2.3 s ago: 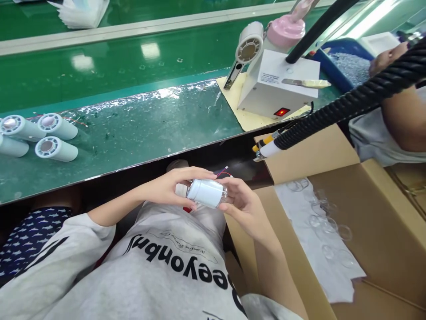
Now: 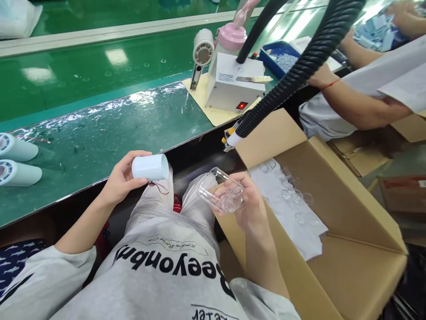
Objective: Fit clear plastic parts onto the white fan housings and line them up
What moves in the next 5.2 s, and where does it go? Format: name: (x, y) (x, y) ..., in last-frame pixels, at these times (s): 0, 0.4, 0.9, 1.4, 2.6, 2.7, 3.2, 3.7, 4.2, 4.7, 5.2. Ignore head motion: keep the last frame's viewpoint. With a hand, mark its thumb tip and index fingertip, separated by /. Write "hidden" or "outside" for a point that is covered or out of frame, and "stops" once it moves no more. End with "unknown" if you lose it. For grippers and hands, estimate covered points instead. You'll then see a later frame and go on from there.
white fan housing with wires: (150, 167) (161, 186) (199, 189) (185, 194) (187, 191) (188, 191) (188, 191) (187, 197) (189, 198) (191, 201) (192, 202)
clear plastic sleeve: (220, 191) (293, 240) hidden hidden hidden hidden hidden hidden hidden hidden hidden
clear plastic sleeve: hidden hidden hidden hidden (197, 191) (197, 191) (195, 192) (194, 197) (195, 199) (197, 201) (198, 204)
left hand: (150, 178)/(150, 155) (161, 167)/(168, 182) (203, 179)/(204, 181) (188, 178)/(192, 182) (190, 207)/(196, 182) (189, 208)/(199, 182) (187, 211)/(198, 176) (184, 218)/(200, 183) (184, 220)/(201, 184) (184, 221)/(201, 187) (184, 221)/(201, 188)
right hand: (245, 183)/(229, 186) (318, 248)/(303, 245) (343, 269)/(325, 263) (287, 186)/(291, 187) (202, 184)/(201, 194) (204, 181)/(204, 193) (195, 208)/(196, 188) (196, 211)/(196, 187) (202, 198)/(200, 188) (206, 187)/(199, 194) (205, 182)/(185, 201)

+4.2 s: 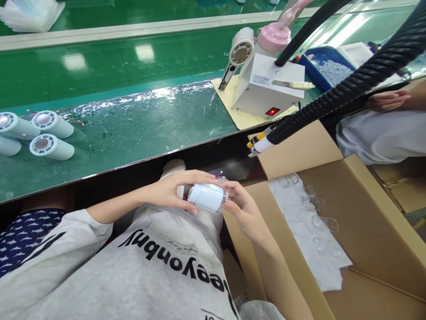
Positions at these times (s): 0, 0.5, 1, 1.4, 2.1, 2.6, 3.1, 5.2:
right hand: (223, 198)/(218, 189) (228, 188)/(215, 194) (226, 182)/(199, 199) (231, 207)/(210, 187) (208, 218)/(207, 193) (217, 207)/(206, 188) (211, 212)/(211, 191) unknown

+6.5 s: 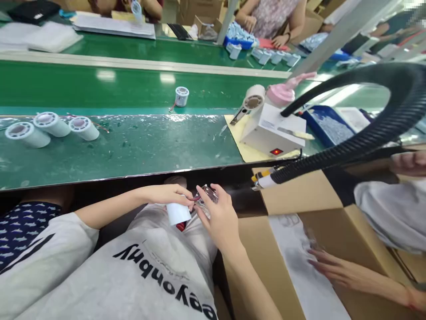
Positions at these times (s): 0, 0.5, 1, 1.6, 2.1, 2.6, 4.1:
white fan housing with wires: (178, 212) (196, 208) (202, 210) (202, 216) (203, 218) (204, 219) (205, 221)
clear plastic sleeve: (205, 196) (211, 213) (211, 215) (210, 220) (210, 221) stops
left hand: (195, 205)/(190, 210) (199, 228)/(209, 205) (201, 225)/(211, 200) (196, 236)/(219, 205) (195, 236)/(218, 207) (194, 237)/(219, 208) (199, 239)/(214, 209)
right hand: (197, 203)/(194, 191) (213, 209)/(212, 223) (205, 228)/(207, 211) (212, 231)/(214, 210) (220, 222)/(213, 212) (223, 212)/(210, 216) (204, 245)/(228, 214)

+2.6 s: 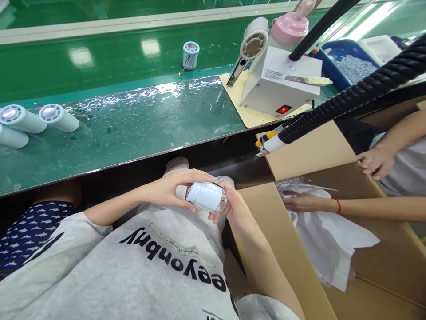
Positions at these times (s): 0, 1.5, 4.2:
white fan housing with wires: (206, 196) (205, 197) (167, 52)
white fan housing with wires: (59, 117) (59, 117) (144, 147)
clear plastic sleeve: (213, 198) (211, 199) (168, 54)
left hand: (197, 214)/(219, 182) (201, 216)/(214, 183) (147, 132)/(156, 140)
right hand: (224, 185)/(212, 191) (207, 220)/(229, 187) unknown

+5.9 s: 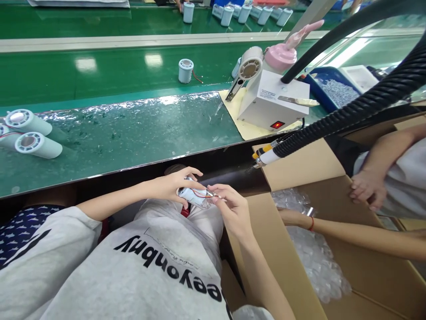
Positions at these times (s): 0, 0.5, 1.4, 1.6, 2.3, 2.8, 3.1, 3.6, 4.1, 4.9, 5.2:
white fan housing with wires: (193, 193) (200, 193) (198, 199) (199, 199) (200, 202) (201, 205) (202, 206) (202, 208) stops
clear plastic sleeve: (205, 198) (209, 197) (206, 201) (207, 202) (207, 204) (208, 207) (209, 209) (211, 211) (211, 212) (217, 218) (217, 219)
left hand: (192, 211)/(204, 191) (196, 208)/(210, 181) (193, 217)/(214, 185) (193, 219)/(214, 186) (191, 220)/(214, 191) (190, 222)/(216, 192) (191, 222)/(216, 193) (190, 223)/(215, 192) (189, 224)/(212, 198) (188, 224)/(202, 221) (189, 227)/(195, 229)
right hand: (211, 196)/(210, 203) (203, 207)/(204, 194) (202, 216)/(208, 196) (204, 218)/(210, 195) (212, 209)/(210, 193) (217, 199)/(206, 199) (221, 194)/(201, 206) (223, 198)/(206, 205) (224, 196)/(203, 209) (229, 200)/(212, 214) (229, 202)/(211, 215)

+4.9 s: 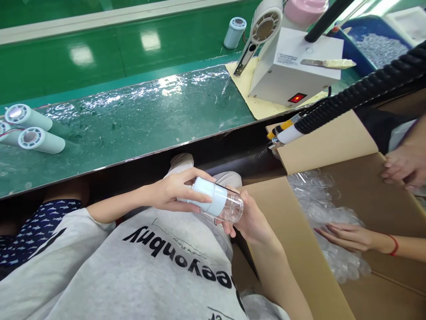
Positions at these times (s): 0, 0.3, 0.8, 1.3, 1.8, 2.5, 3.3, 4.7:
white fan housing with wires: (209, 196) (210, 198) (209, 200) (209, 200) (210, 203) (207, 198) (208, 205) (179, 174)
clear plastic sleeve: (228, 205) (228, 207) (226, 208) (225, 208) (216, 205) (216, 202) (215, 207) (264, 207)
left hand: (197, 213)/(211, 208) (198, 215)/(204, 217) (199, 218)/(208, 213) (198, 217)/(207, 213) (198, 221)/(223, 183) (204, 215)/(216, 180) (193, 226)/(221, 182) (181, 159)/(186, 167)
right hand: (241, 186)/(222, 201) (241, 187)/(221, 202) (239, 189)/(216, 199) (239, 188)/(215, 199) (231, 184)/(204, 194) (211, 212)/(219, 195) (207, 223)/(221, 192) (252, 215)/(286, 207)

